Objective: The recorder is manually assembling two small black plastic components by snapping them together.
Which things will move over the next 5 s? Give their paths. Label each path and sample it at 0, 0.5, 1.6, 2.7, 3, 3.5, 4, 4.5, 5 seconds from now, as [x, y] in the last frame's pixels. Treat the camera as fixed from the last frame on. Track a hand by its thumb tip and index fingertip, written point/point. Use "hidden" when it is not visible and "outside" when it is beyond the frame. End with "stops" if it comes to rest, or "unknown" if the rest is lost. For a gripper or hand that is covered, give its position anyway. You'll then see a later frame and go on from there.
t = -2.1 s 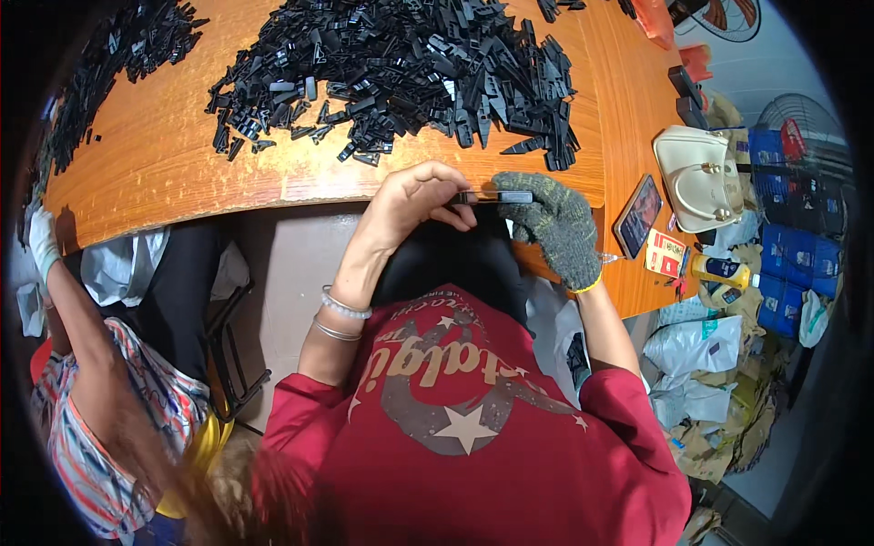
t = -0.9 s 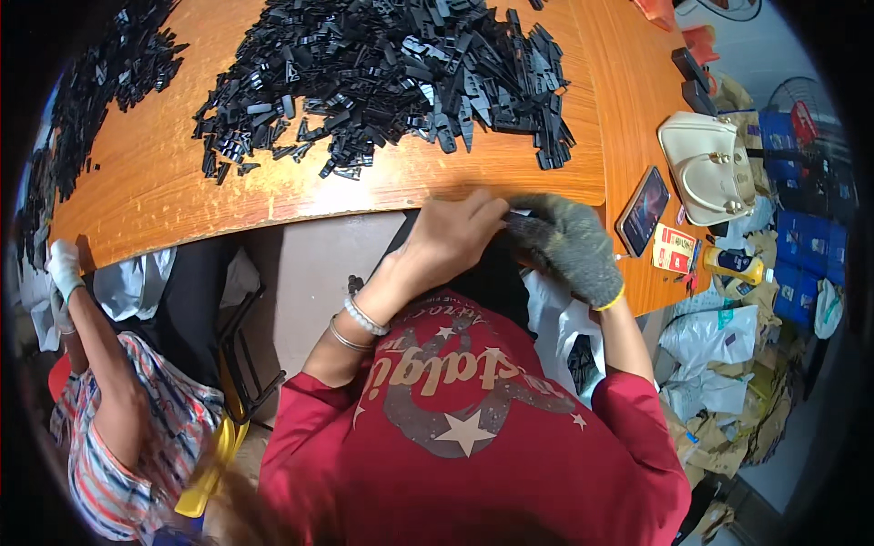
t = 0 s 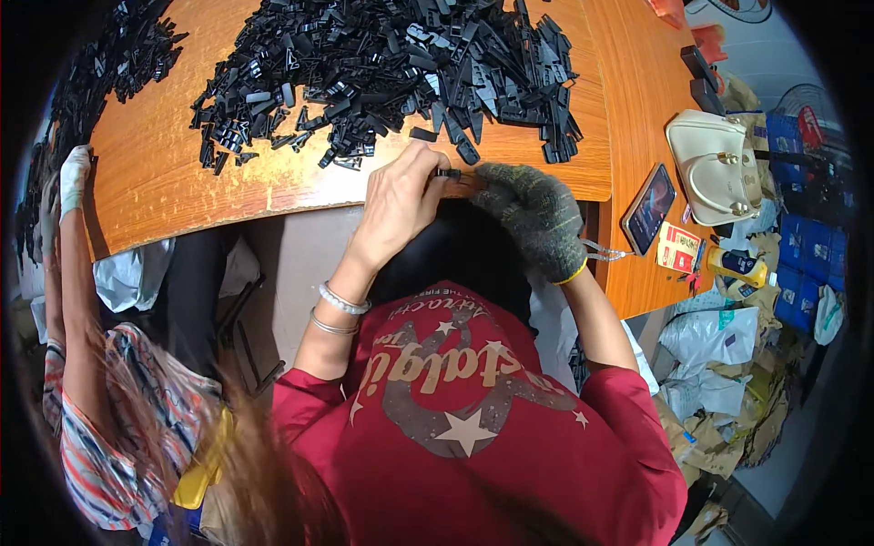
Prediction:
black plastic pointed body with wire prongs: [481, 184] [472, 179] [503, 194] [485, 177] [483, 166] [474, 170] [476, 174] [485, 176] [475, 182]
small black plastic cap: [448, 173] [451, 177] [480, 193] hidden hidden hidden hidden hidden hidden
small black plastic cap: [423, 134] [423, 134] [423, 134] [423, 134] [429, 138] [447, 173] [453, 176] stops
left hand: [440, 175]/[440, 165] [447, 184]/[446, 171] [469, 189]/[477, 181] [472, 181]/[475, 173] [426, 135]/[415, 132] [433, 178]/[432, 170] [445, 182]/[443, 174] [450, 187]/[447, 169] [452, 186]/[442, 174]
right hand: [480, 200]/[485, 176] [472, 190]/[480, 180] [505, 204]/[490, 181] [481, 183]/[479, 148] [481, 181]/[481, 156] [481, 182]/[477, 156] [485, 189]/[478, 163] [491, 191]/[490, 164] [479, 197]/[482, 172]

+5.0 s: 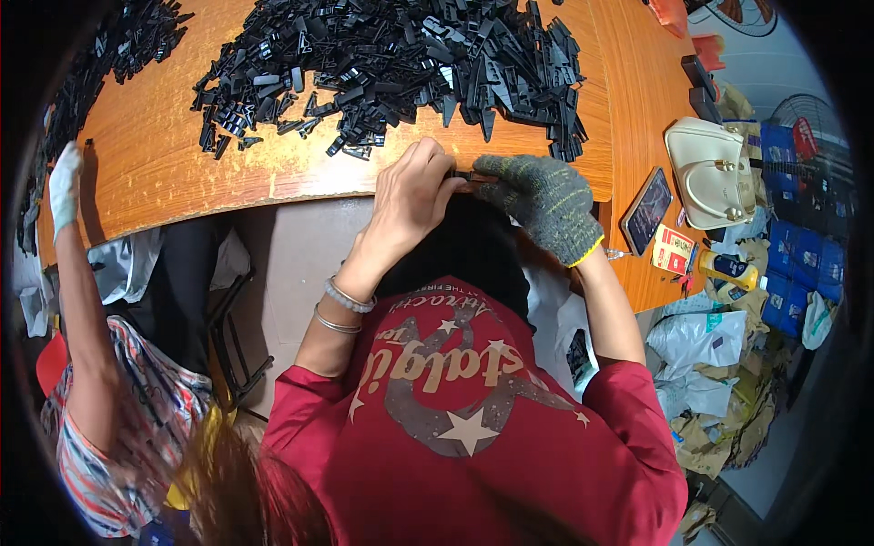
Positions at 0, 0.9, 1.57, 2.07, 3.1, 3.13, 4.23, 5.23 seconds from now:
black plastic pointed body with wire prongs: [482, 177] [468, 173] [519, 206] hidden hidden hidden hidden hidden
black plastic pointed body with wire prongs: hidden hidden hidden [477, 120] [484, 171] [485, 172] [480, 169] [505, 184]
left hand: [458, 181]/[450, 168] [449, 176]/[448, 161] [500, 198]/[498, 190] [483, 139]/[460, 143] [421, 129]/[406, 128] [421, 132]/[408, 130] [452, 171]/[457, 157] [437, 164]/[450, 152]
right hand: [486, 192]/[488, 168] [467, 186]/[484, 173] [520, 230]/[513, 194] [605, 321]/[609, 305] [488, 188]/[497, 166] [489, 190]/[499, 169] [490, 183]/[493, 166] [523, 196]/[498, 168]

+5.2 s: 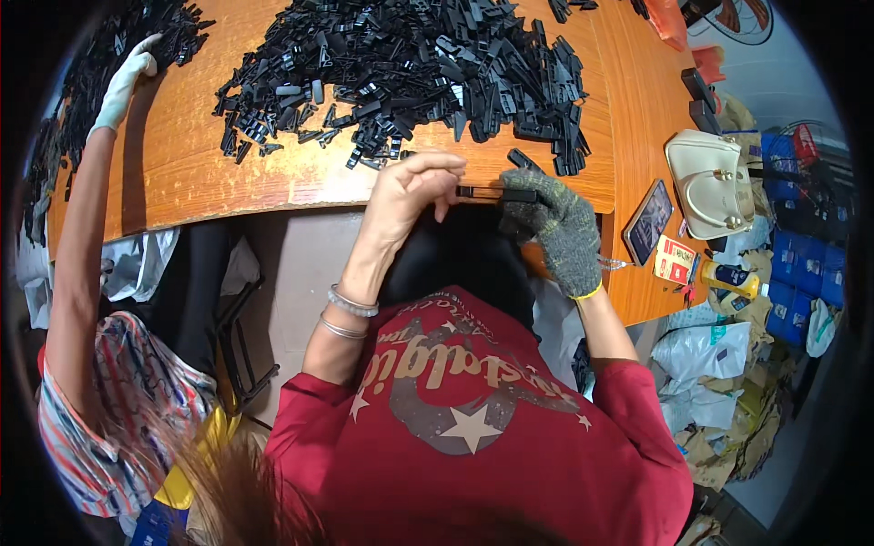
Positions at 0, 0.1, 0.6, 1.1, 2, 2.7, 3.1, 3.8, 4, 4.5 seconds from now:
black plastic pointed body with wire prongs: [513, 195] [519, 200] [546, 230] hidden hidden hidden hidden hidden hidden hidden
black plastic pointed body with wire prongs: [523, 161] [523, 161] [523, 161] [527, 165] [497, 174] [488, 177] [482, 179] [534, 225] hidden hidden
small black plastic cap: [464, 191] [480, 199] hidden hidden hidden hidden hidden hidden hidden hidden
small black plastic cap: [407, 154] [407, 154] [407, 154] [407, 154] [474, 173] [465, 173] [462, 171] [516, 219] hidden hidden
left hand: [450, 176]/[462, 165] [467, 185]/[482, 181] [525, 208]/[515, 208] [513, 169]/[506, 160] [469, 180]/[468, 169] [462, 178]/[464, 166] [457, 178]/[458, 164] [493, 208]/[492, 200] [465, 184]/[457, 180] [456, 142]/[438, 140]
right hand: [530, 207]/[507, 180] [529, 211]/[508, 187] [546, 231]/[540, 208] [608, 307]/[608, 279] [505, 189]/[506, 167] [482, 187]/[484, 173] [482, 195]/[490, 170] [523, 240]/[523, 216] [630, 286]/[631, 273] [586, 299]/[579, 281]

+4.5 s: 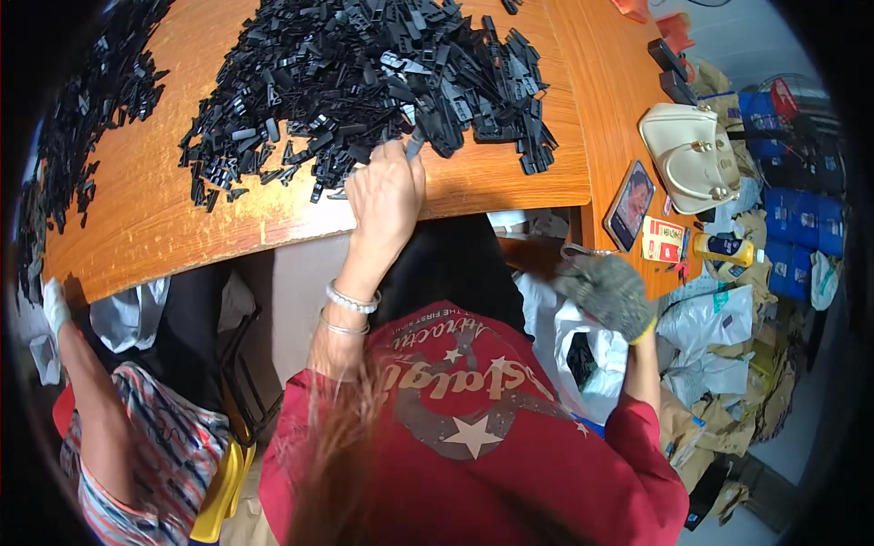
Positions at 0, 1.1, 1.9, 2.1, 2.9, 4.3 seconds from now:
black plastic pointed body with wire prongs: [414, 145] [447, 196] hidden hidden [474, 210] hidden
small black plastic cap: hidden [354, 156] [420, 184] [426, 189] [454, 209] hidden
white plastic bag of black parts: [576, 348] [576, 348] [576, 348] [576, 348] [576, 348] [594, 361]
left hand: [416, 156]/[398, 157] [358, 189]/[359, 177] [410, 192]/[418, 176] [404, 195]/[407, 182] [437, 206]/[445, 197] [438, 155]/[450, 136]
right hand: [573, 293]/[563, 276] [445, 208]/[447, 185] [434, 205]/[435, 187] [422, 212]/[423, 188] [472, 230]/[461, 195] [595, 332]/[602, 321]

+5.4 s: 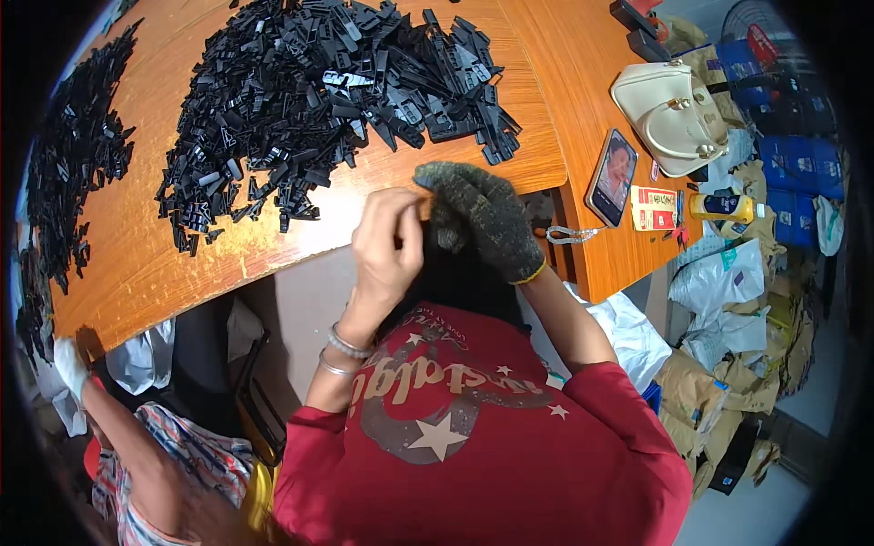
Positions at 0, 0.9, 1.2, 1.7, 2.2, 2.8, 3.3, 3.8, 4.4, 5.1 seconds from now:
black plastic pointed body with wire prongs: hidden hidden [415, 180] [333, 240] [336, 252] [411, 194] [403, 200] [400, 200] [409, 186] [418, 195]
left hand: [413, 208]/[411, 200] [325, 219]/[311, 212] [316, 240]/[340, 258] [311, 287]/[346, 296] [322, 277]/[358, 296] [349, 280]/[326, 269] [337, 282]/[318, 285] [336, 272]/[317, 278] [313, 202]/[290, 210] [365, 199]/[359, 191]
right hand: [446, 189]/[424, 178] [441, 180]/[427, 170] [422, 198]/[412, 174] [341, 293]/[319, 224] [350, 297]/[324, 238] [416, 200]/[404, 188] [420, 224]/[398, 195] [418, 222]/[395, 194] [424, 203]/[411, 176] [424, 209]/[420, 184]

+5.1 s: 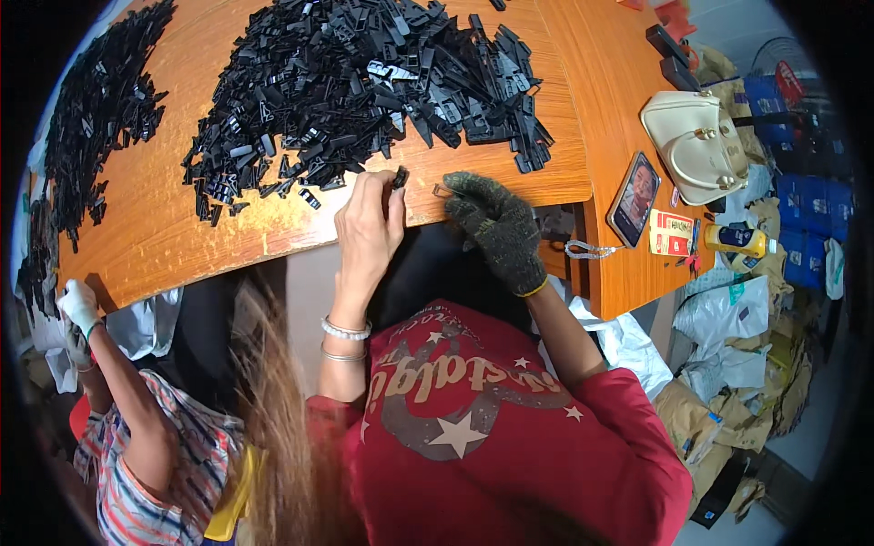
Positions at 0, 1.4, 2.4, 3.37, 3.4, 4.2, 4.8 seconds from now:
black plastic pointed body with wire prongs: [448, 192] [443, 190] hidden [460, 207] [459, 206] [457, 218] hidden
small black plastic cap: [400, 177] [429, 191] [424, 182] hidden hidden [422, 199] hidden
left hand: [395, 190]/[391, 181] [425, 198]/[423, 179] [419, 189]/[419, 176] [443, 209]/[428, 202] [443, 209]/[426, 201] [445, 202]/[411, 193] [466, 190]/[463, 194]
right hand: [453, 207]/[451, 183] [451, 206]/[455, 187] [436, 189]/[448, 176] [466, 234]/[450, 192] [464, 235]/[450, 191] [449, 249]/[446, 189] [640, 343]/[638, 341]

